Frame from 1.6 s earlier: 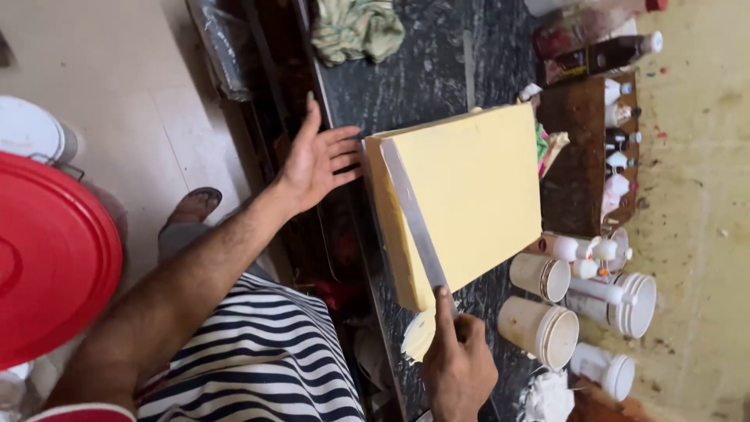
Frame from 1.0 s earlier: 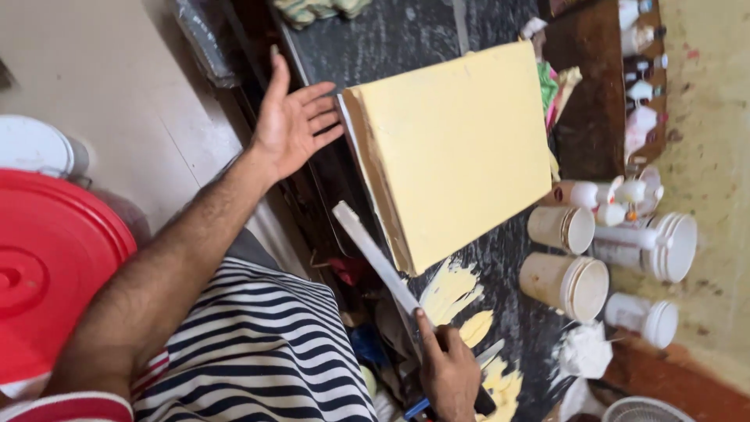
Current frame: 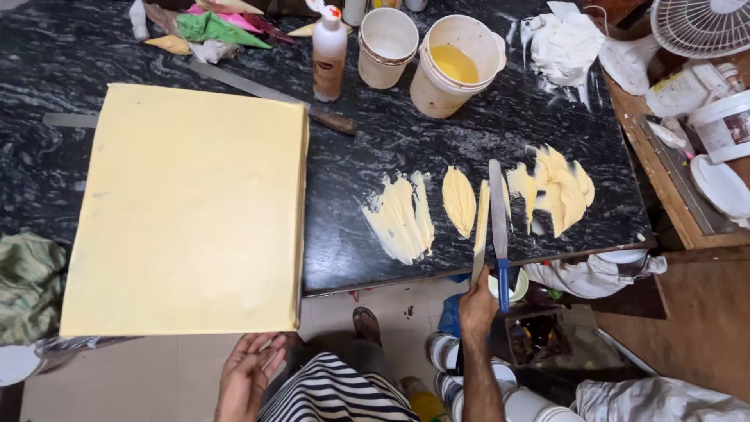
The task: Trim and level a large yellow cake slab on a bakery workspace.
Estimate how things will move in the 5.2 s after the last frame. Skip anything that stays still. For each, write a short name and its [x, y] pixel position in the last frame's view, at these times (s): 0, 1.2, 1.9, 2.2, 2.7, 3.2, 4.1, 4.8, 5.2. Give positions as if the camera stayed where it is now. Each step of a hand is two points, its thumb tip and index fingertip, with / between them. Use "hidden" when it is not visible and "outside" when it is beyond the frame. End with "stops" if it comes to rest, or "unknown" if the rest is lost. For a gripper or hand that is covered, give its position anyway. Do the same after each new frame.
long black-handled icing knife: [480, 240] [567, 224] [402, 220] [445, 245] [414, 217] [399, 261] [392, 264] [344, 299] [349, 283]
blue-handled palette knife: [499, 232] [499, 232] [499, 232] [499, 232] [499, 232] [477, 240] [435, 276] [484, 233] [481, 249]
left hand: [261, 351]/[265, 329] [327, 351]/[329, 336] [295, 348]/[301, 340] [283, 351]/[289, 343] [370, 328]/[368, 314] [379, 335]/[376, 335] [367, 313]/[364, 321] [310, 361]/[309, 371] [340, 368]/[337, 365]
right hand: [473, 282]/[486, 262] [562, 272]/[569, 248] [423, 275]/[422, 250] [451, 299]/[448, 299] [407, 285]/[413, 265] [456, 295]/[479, 271] [446, 321]/[452, 294] [494, 281]/[494, 267] [485, 293]/[483, 281]

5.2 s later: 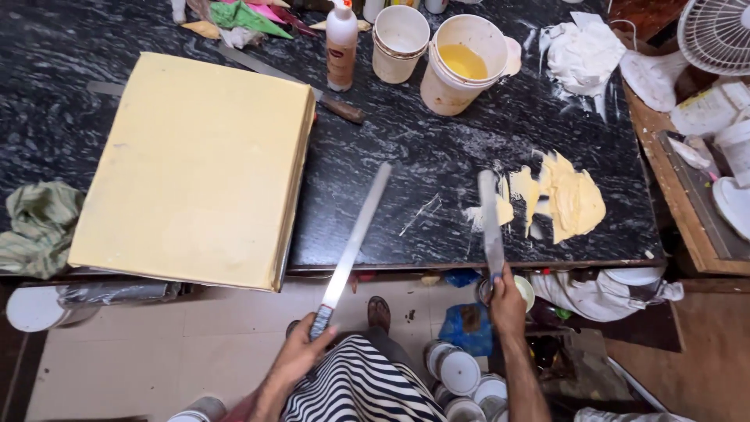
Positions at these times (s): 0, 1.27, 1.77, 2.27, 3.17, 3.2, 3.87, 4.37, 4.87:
large yellow frosted cake slab: [197, 170] [197, 170] [197, 170] [197, 170] [199, 167] [203, 169] [72, 155] [115, 129] [138, 112]
blue-handled palette knife: [492, 234] [413, 195] stops
red-handled long knife: [105, 88] [105, 88] [105, 88] [105, 88] [105, 88] [105, 88] [105, 88] [243, 68] [261, 61]
right hand: [491, 278]/[491, 266] [427, 284]/[423, 250] [665, 218]/[673, 210] unknown

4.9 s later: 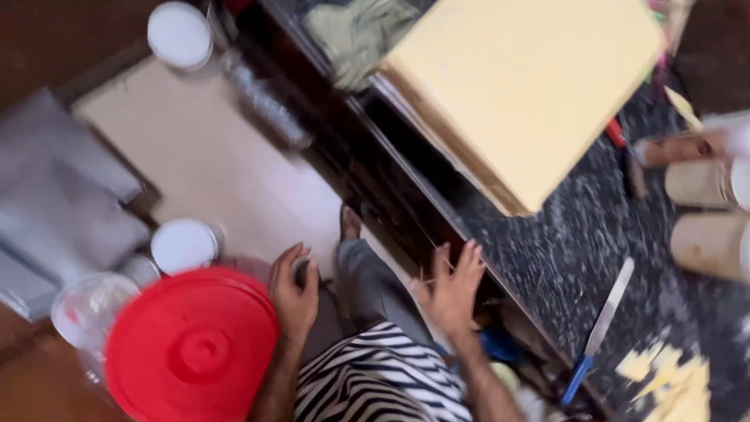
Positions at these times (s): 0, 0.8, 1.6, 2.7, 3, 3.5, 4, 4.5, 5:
green striped cloth: [357, 38] [357, 38] [357, 38] [357, 38] [357, 38] [349, 174] [317, 240] [368, 291] [348, 263]
white triangular icing comb: hidden hidden [422, 255] [449, 294] [417, 315] [385, 272] [336, 241] [354, 279] [357, 271]
black serrated scraper: hidden hidden [470, 255] [491, 239] stops
left hand: [310, 261]/[297, 245] [344, 352]/[337, 345] [370, 339]/[360, 322] [409, 299]/[410, 284] [319, 150]/[306, 129] [363, 156]/[363, 153] [315, 202]/[321, 215] [363, 259]/[349, 252] [353, 248]/[340, 236]
right hand: [416, 279]/[441, 249] [498, 212]/[500, 206] [433, 268]/[437, 256] [451, 308]/[443, 294] [419, 304]/[414, 301] [387, 293]/[384, 294] [335, 264]/[344, 287] [350, 296]/[348, 303] [361, 295]/[361, 305]

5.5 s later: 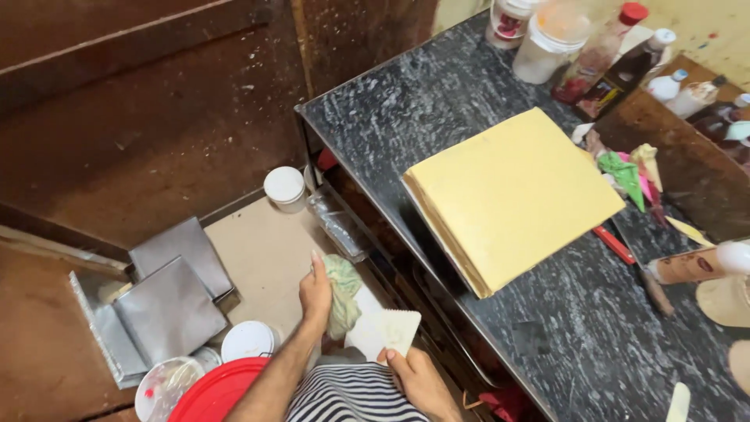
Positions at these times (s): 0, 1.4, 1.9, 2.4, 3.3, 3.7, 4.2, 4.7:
large yellow frosted cake slab: [512, 199] [512, 199] [512, 199] [512, 199] [512, 199] [512, 199] [512, 199] [536, 179]
green striped cloth: [341, 295] [351, 101] [404, 57] [331, 162] [412, 291] [382, 255] [408, 118] [408, 118]
white triangular icing comb: [396, 331] hidden hidden hidden [449, 305] [442, 319] [531, 387] [624, 252]
left hand: [326, 261]/[342, 275] [359, 108]/[365, 109] [395, 119]/[395, 114] [322, 147]/[324, 161] [418, 266]/[416, 269] [384, 215]/[385, 224] [376, 134]/[373, 131] [420, 229]/[428, 208]

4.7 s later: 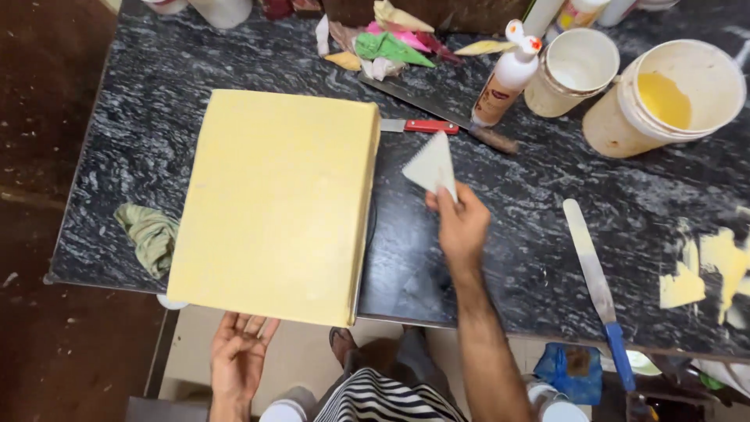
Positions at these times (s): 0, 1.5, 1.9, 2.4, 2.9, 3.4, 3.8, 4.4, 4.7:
large yellow frosted cake slab: [279, 205] [279, 181] [282, 177] [282, 181] [280, 188] [271, 182] [267, 186] [273, 184] [275, 180]
white triangular icing comb: [432, 165] [376, 92] [372, 134] [373, 239] [458, 264] [454, 208] [392, 143] [372, 227] [368, 296]
left hand: [250, 334]/[245, 294] [274, 322]/[259, 286] [280, 324]/[262, 279] [287, 324]/[264, 275] [292, 324]/[274, 278] [266, 327]/[268, 297] [280, 314]/[283, 271] [308, 321]/[302, 268] [314, 314]/[307, 266]
right hand: [441, 190]/[438, 179] [388, 117]/[388, 104] [385, 162]/[385, 145] [392, 267]/[392, 248] [483, 289]/[480, 286] [473, 232]/[472, 224] [404, 168]/[406, 152] [390, 259]/[390, 241] [391, 324]/[390, 302]

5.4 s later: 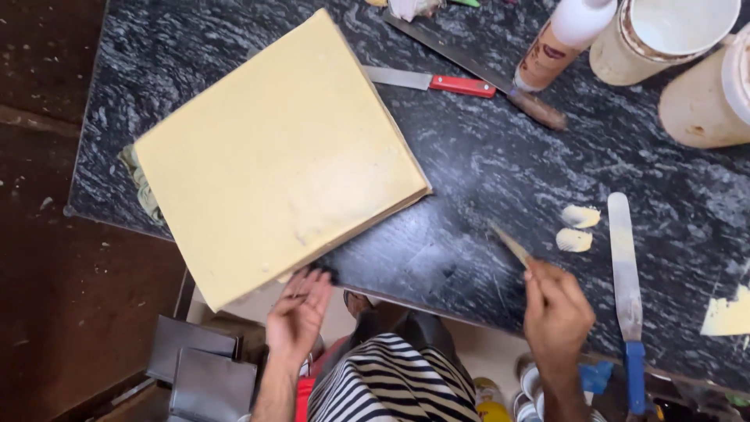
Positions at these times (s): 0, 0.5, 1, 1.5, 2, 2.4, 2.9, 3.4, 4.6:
white triangular icing comb: [511, 244] [425, 99] [386, 140] [377, 279] [568, 260] [503, 215] [430, 113] [404, 147] [497, 278]
left hand: [306, 300]/[311, 267] [233, 299]/[245, 269] [283, 313]/[286, 270] [301, 307]/[299, 256] [319, 311]/[313, 263] [289, 299]/[297, 272] [287, 288]/[296, 247] [303, 289]/[307, 243] [342, 288]/[335, 243]
right hand: [533, 270]/[532, 255] [441, 134]/[445, 117] [403, 176]/[406, 157] [399, 312]/[401, 292] [565, 300]/[568, 287] [521, 251]/[524, 238] [441, 149]/[446, 132] [418, 184]/[422, 165] [519, 303]/[523, 291]

